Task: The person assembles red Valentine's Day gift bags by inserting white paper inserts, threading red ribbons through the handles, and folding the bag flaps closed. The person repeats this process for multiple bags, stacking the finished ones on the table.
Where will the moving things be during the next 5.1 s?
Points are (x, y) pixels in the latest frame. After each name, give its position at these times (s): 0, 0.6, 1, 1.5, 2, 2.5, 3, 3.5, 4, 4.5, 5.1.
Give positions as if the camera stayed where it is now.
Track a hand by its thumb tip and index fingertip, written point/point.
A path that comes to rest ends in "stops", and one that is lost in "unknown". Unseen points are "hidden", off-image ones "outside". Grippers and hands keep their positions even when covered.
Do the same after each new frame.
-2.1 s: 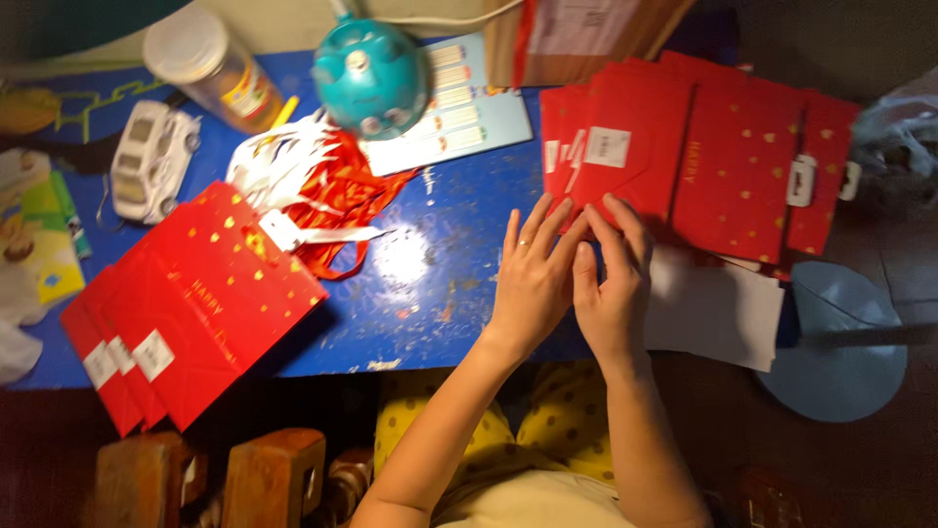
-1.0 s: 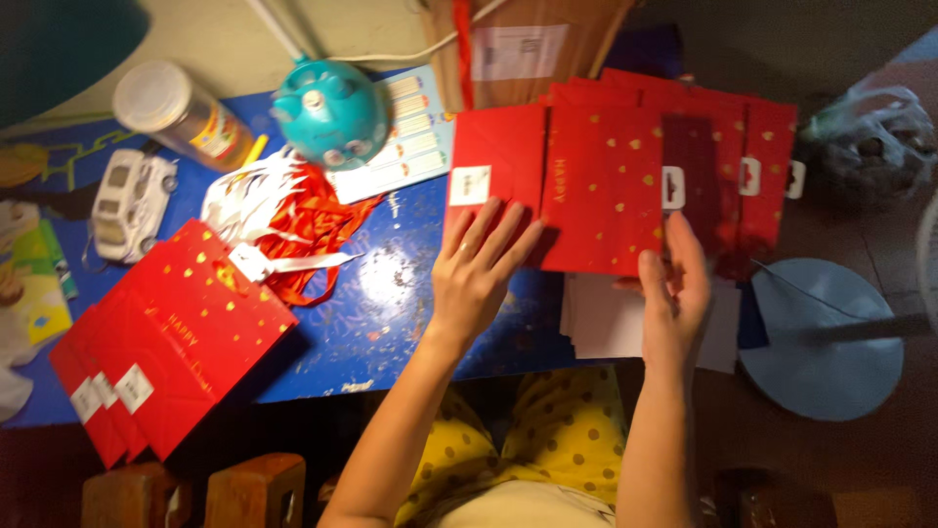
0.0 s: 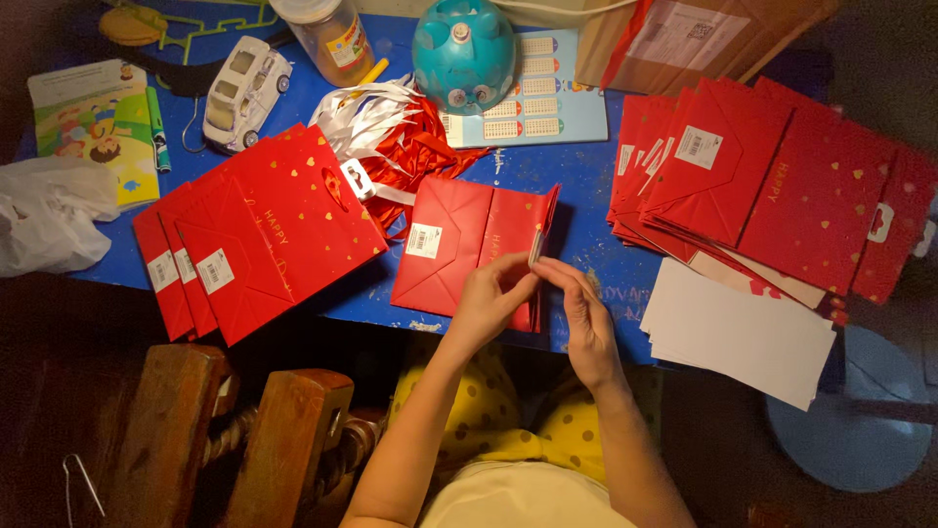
red Valentine's gift bag: (476, 249) (480, 246) (497, 232) (483, 233) (523, 244) (534, 248) (496, 302) stops
stack of white paper inserts: (739, 331) (739, 331) (739, 331) (739, 331) (739, 331) (739, 331) (735, 327) (735, 334) (705, 334) (697, 335) (692, 324)
stack of flat red gift bags: (769, 191) (769, 191) (769, 191) (769, 191) (769, 191) (769, 191) (769, 191) (769, 191) (769, 191) (769, 191) (750, 188)
left hand: (537, 277)/(539, 258) (530, 276)/(524, 273) (512, 281)/(507, 286) (460, 264)/(463, 257) (474, 235)/(473, 225) (463, 231)/(482, 212) (626, 374)/(648, 356) (661, 371)/(674, 304) (617, 380)/(629, 323) (628, 373)/(647, 292) (650, 388)/(647, 282)
right hand: (570, 285)/(541, 267) (555, 301)/(549, 289) (510, 274)/(505, 265) (491, 274)/(474, 260) (714, 273)/(713, 260) (671, 328)/(706, 276) (674, 322)/(714, 281) (764, 342)/(826, 329) (760, 355)/(785, 336) (768, 322)/(780, 317) (656, 286)/(709, 228)

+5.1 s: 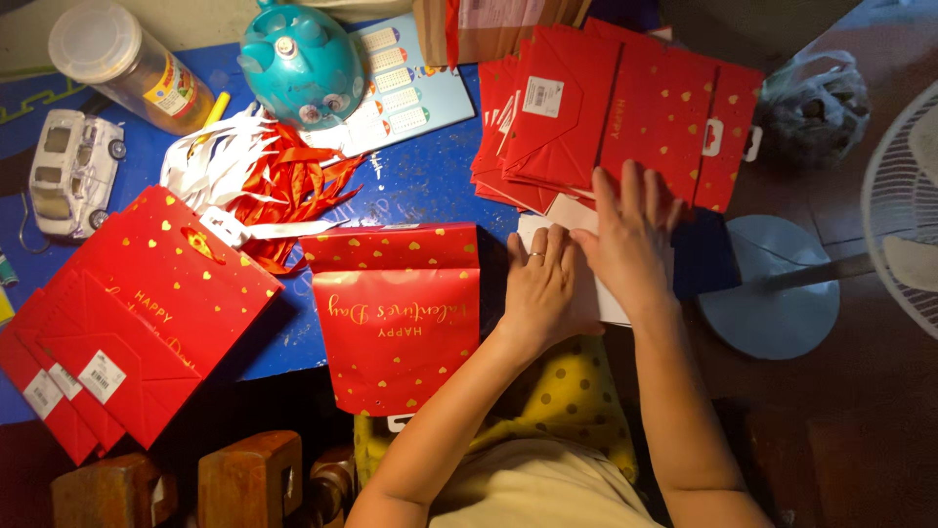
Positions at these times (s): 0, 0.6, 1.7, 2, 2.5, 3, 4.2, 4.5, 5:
stack of white paper inserts: (594, 271) (588, 270) (578, 271) (586, 271) (579, 277) (571, 270) (553, 272) (554, 277) (574, 273)
left hand: (596, 333)/(563, 237) (594, 321)/(558, 228) (646, 309)/(627, 214) (547, 346)/(556, 222) (539, 346)/(534, 232) (548, 340)/(516, 232) (526, 334)/(530, 271) (522, 323)/(529, 272) (550, 315)/(556, 279)
right hand: (573, 238)/(600, 171) (586, 219)/(596, 167) (641, 295)/(652, 251) (618, 276)/(659, 241) (610, 290)/(638, 250) (581, 323)/(609, 279) (561, 312)/(571, 255) (544, 336)/(544, 241) (571, 322)/(562, 233)

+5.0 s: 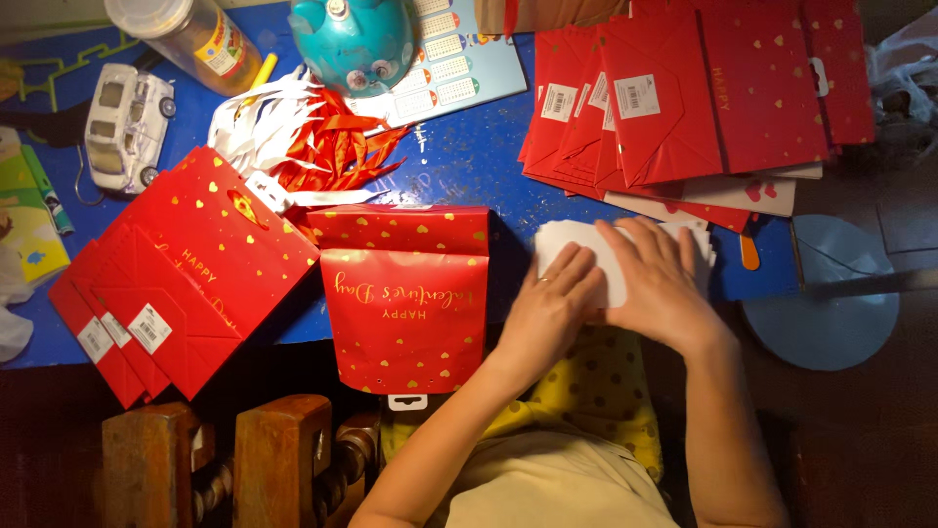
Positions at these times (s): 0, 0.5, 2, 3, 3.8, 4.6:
red Valentine's gift bag: (403, 299) (403, 299) (437, 246) (523, 164) (515, 157) (468, 209)
stack of white paper inserts: (616, 264) (624, 264) (634, 277) stops
single white paper insert: hidden (616, 261) (652, 202) (555, 185) hidden hidden
left hand: (583, 305)/(594, 269) (583, 339)/(575, 275) (426, 353)/(415, 317) (496, 162)/(499, 146) (440, 146)/(440, 131) (429, 169)/(432, 155)
right hand: (605, 314)/(604, 220) (604, 325)/(620, 218) (675, 234)/(691, 227) (577, 180)/(593, 189) (548, 101)/(540, 90) (428, 199)/(413, 179)

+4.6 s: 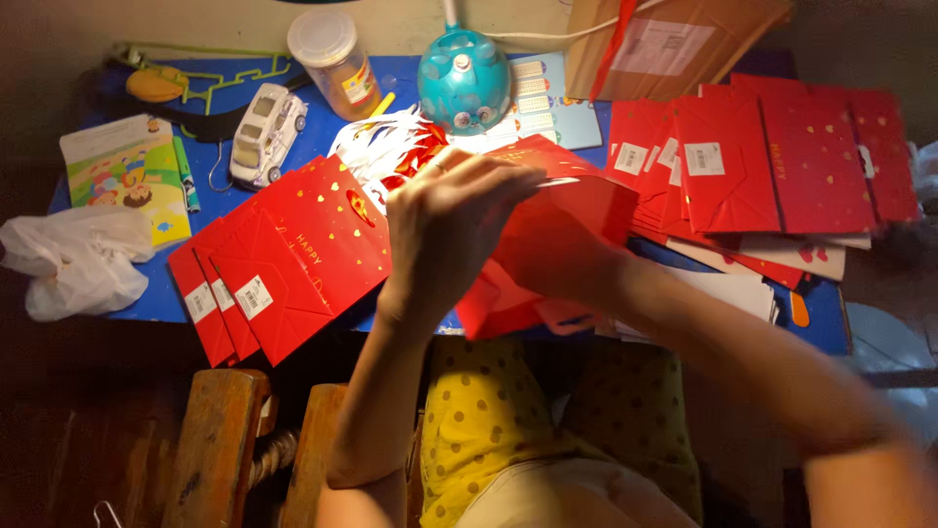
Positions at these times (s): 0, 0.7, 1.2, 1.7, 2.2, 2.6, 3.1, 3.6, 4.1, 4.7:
red Valentine's gift bag: (542, 235) (496, 194) (521, 205) (519, 209) (521, 211) (495, 179) (493, 180) (505, 201) (512, 271) (513, 269)
left hand: (529, 189)/(536, 177) (458, 228)/(421, 180) (474, 224)/(459, 199) (479, 232)/(457, 209) (482, 236)/(456, 215) (503, 239)/(464, 194) (534, 268)/(493, 199) (492, 281)/(489, 270) (491, 325)/(418, 303) (527, 315)/(509, 279)
right hand: (505, 223)/(494, 204) (555, 211)/(558, 173) (558, 221)/(560, 189) (551, 235)/(558, 207) (561, 224)/(566, 195) (536, 235)/(563, 171) (564, 199)/(563, 171) (571, 240)/(586, 174) (531, 294)/(525, 269) (539, 292)/(535, 274)

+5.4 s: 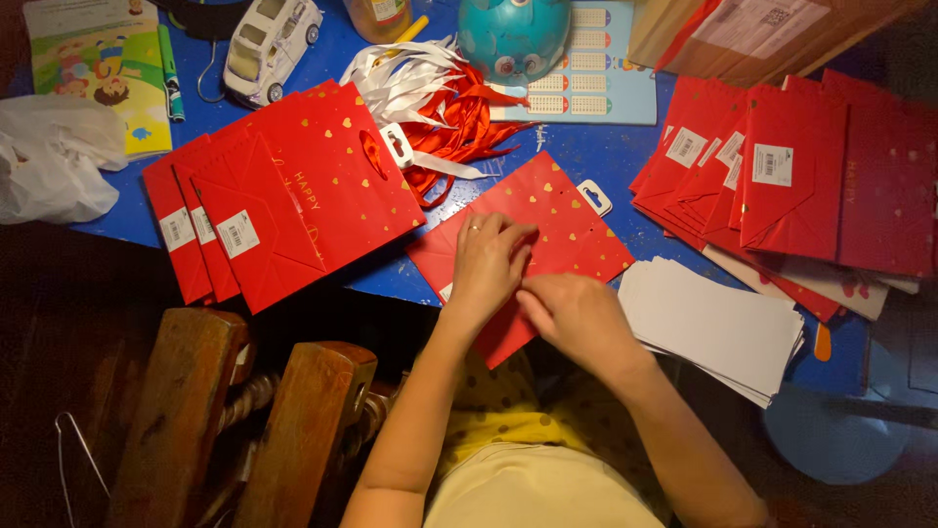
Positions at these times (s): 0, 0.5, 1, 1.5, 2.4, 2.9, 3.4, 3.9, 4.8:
red Valentine's gift bag: (522, 255) (531, 261) (531, 261) (522, 260) (508, 262) stops
red ribbon: hidden hidden (494, 147) (718, 208) (697, 274) (684, 270) (689, 275) (673, 272) (518, 211)
left hand: (525, 247)/(530, 229) (488, 208)/(479, 192) (498, 207)/(491, 181) (524, 221)/(524, 213) (571, 227)/(546, 196) (538, 235)/(531, 213) (554, 244)/(545, 205) (560, 247)/(554, 235) (449, 184)/(451, 184)
right hand: (521, 300)/(531, 294) (501, 183)/(501, 175) (509, 150)/(512, 140) (846, 218)/(846, 222) (580, 206)/(577, 192) (582, 233)/(577, 229) (584, 238)/(580, 237) (573, 239)/(573, 237) (574, 222)/(582, 221)

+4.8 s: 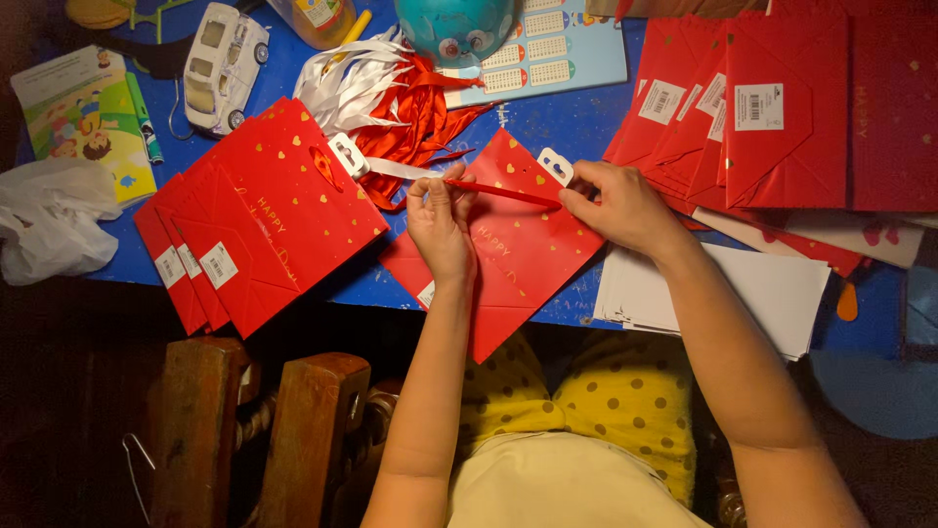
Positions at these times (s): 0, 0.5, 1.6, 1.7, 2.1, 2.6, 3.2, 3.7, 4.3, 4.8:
red ribbon: (506, 194) (490, 191) (514, 220) (515, 222) (521, 231) (545, 240) (542, 235) (548, 216) (565, 190) (539, 226)
left hand: (431, 177)/(434, 176) (400, 171)/(410, 164) (480, 166)/(484, 160) (490, 176)/(489, 163) (497, 192)/(494, 187) (527, 196)/(524, 189) (515, 170)/(515, 169) (519, 183)/(520, 177) (532, 184)/(531, 166) (522, 179)/(518, 169)
right hand: (565, 196)/(575, 193) (569, 196)/(549, 181) (555, 190)/(551, 149) (555, 192)/(551, 155) (553, 199)/(552, 189) (571, 212)/(557, 204) (560, 176)/(554, 170) (604, 145)/(605, 143) (620, 131)/(625, 128) (581, 224)/(566, 228)

